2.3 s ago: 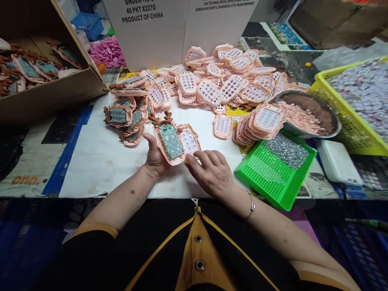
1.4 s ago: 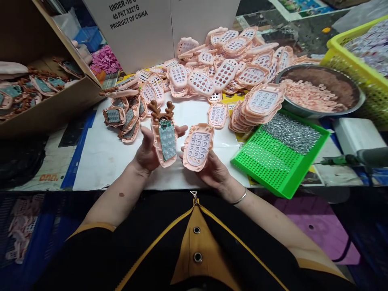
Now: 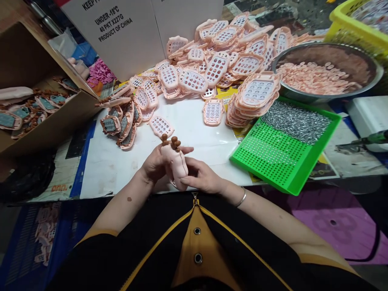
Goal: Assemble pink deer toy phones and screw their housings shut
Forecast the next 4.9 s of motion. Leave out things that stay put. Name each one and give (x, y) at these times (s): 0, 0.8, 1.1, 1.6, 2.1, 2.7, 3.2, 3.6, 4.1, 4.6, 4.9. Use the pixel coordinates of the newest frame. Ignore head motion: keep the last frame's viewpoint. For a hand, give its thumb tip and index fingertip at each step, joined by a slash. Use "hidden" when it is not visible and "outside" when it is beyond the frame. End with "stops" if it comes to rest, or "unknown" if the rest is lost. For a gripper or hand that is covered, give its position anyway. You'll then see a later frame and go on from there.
pink deer phone housing with antlers: (174, 163) (189, 147) (193, 142) (188, 141) (160, 152) (182, 162) (219, 168) (219, 165) (220, 165) (221, 170) (221, 174)
grey electric screwdriver: (376, 141) (376, 141) (376, 141) (376, 141) (376, 141) (376, 141) hidden hidden hidden outside outside
left hand: (174, 156)/(180, 147) (191, 151)/(188, 137) (192, 151)/(189, 142) (190, 158)/(184, 140) (135, 140)/(160, 132) (177, 149)/(188, 145) (226, 167)/(230, 159) (227, 163)/(226, 154) (229, 163)/(227, 155) (230, 168)/(229, 161) (231, 170)/(230, 162)
right hand: (179, 183)/(171, 166) (189, 156)/(188, 145) (193, 149)/(191, 140) (192, 144)/(184, 142) (162, 175)/(163, 151) (211, 187)/(219, 145) unknown

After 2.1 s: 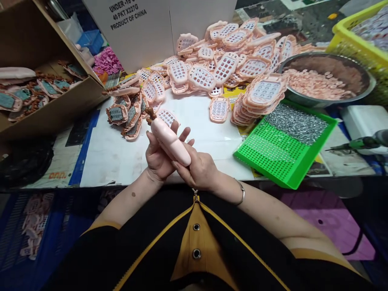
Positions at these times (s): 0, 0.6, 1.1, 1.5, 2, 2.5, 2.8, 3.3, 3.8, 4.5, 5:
pink deer phone housing with antlers: (170, 141) (192, 152) (226, 160) (224, 158) (226, 158) (227, 162) stops
grey electric screwdriver: (375, 141) (375, 141) hidden outside outside outside outside outside outside outside outside
left hand: (148, 126)/(171, 121) (188, 137)/(197, 136) (233, 159)/(236, 152) (233, 156)/(231, 148) (235, 156)/(232, 149) (236, 161)/(234, 154) (237, 163)/(235, 156) (238, 163)/(237, 155) (240, 165)/(238, 158) (236, 162)/(233, 154) (237, 162)/(234, 156)
right hand: (171, 163)/(172, 141) (221, 174)/(229, 136) outside outside unknown

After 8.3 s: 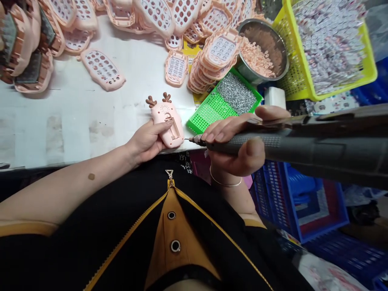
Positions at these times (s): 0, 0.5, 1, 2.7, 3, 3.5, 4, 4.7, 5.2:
pink deer phone housing with antlers: (168, 124) (168, 123) (169, 122) (168, 121) (168, 121) (168, 122) (149, 143) outside hidden
grey electric screwdriver: (303, 145) (294, 123) (329, 141) (279, 144) (272, 133) (302, 155) hidden hidden hidden
left hand: (173, 123)/(175, 116) (176, 124)/(177, 116) (175, 123)/(174, 113) (174, 118)/(173, 111) (177, 119)/(173, 115) (174, 121)/(172, 115) (134, 166)/(160, 125) outside outside
right hand: (248, 143)/(260, 118) (212, 131)/(216, 126) (294, 132)/(309, 104) (209, 145)/(211, 123) (196, 147)/(200, 133) (304, 155)/(277, 139) (163, 169)/(159, 141) (120, 151)/(124, 145) (120, 148)/(124, 148)

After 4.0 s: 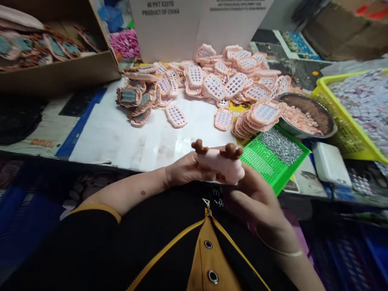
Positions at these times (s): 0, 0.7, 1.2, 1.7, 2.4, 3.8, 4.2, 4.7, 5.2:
pink deer phone housing with antlers: (218, 164) (90, 182) hidden hidden hidden hidden hidden hidden hidden
pink deer phone housing with antlers: (127, 96) (127, 96) (119, 98) (174, 136) (181, 131) (180, 138) stops
left hand: (218, 175)/(232, 154) (90, 177)/(104, 158) (128, 110)/(132, 87) (168, 133)/(183, 125) (171, 129)/(190, 125) (178, 126)/(191, 135) stops
right hand: (223, 187)/(218, 165) (183, 166)/(180, 162) (181, 163)/(179, 165) (185, 141)/(180, 137) (193, 139)/(187, 144) (194, 121)/(196, 123) (193, 127)/(195, 125) (195, 122)/(197, 123) (194, 123)/(196, 124)

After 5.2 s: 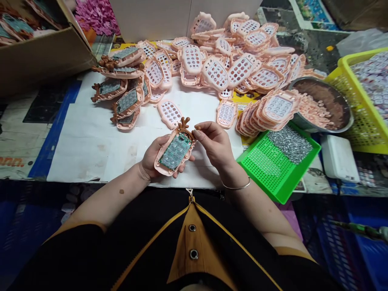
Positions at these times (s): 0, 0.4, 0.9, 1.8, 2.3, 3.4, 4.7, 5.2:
pink deer phone housing with antlers: (175, 152) (179, 157) (175, 148) (168, 142) (178, 148) (190, 143) (184, 152) (190, 153)
pink keypad front cover: (226, 113) (226, 113) (226, 112) (185, 147) (195, 154) (198, 146) hidden hidden
left hand: (172, 136)/(192, 146) (178, 140)/(196, 152) (169, 133)/(191, 142) (156, 125)/(177, 117) (168, 131)/(185, 122) (205, 158)/(192, 133) (196, 156)/(188, 145) (198, 156)/(192, 144)
right hand: (194, 132)/(196, 130) (189, 128)/(188, 128) (214, 125)/(211, 127) (194, 167)/(192, 158) (207, 153)/(181, 157) (191, 166)/(188, 144) (190, 167)/(188, 165) (200, 159)/(203, 141)

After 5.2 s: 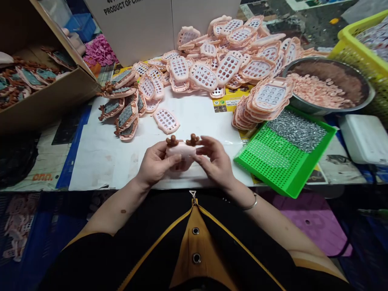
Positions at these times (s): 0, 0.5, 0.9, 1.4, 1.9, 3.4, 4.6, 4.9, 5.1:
pink deer phone housing with antlers: (182, 154) (193, 160) (194, 161) (187, 146) (219, 154) (268, 164) (267, 167) stops
left hand: (186, 155)/(183, 146) (195, 167)/(198, 156) (188, 169)/(190, 158) (179, 129)/(196, 131) (220, 141)/(228, 137) (284, 156)/(280, 156) (288, 166)/(283, 160) stops
right hand: (191, 158)/(195, 141) (197, 166)/(198, 148) (201, 164)/(199, 158) (196, 167)/(203, 162) (317, 201)/(297, 185) (308, 153)/(315, 131) outside outside outside

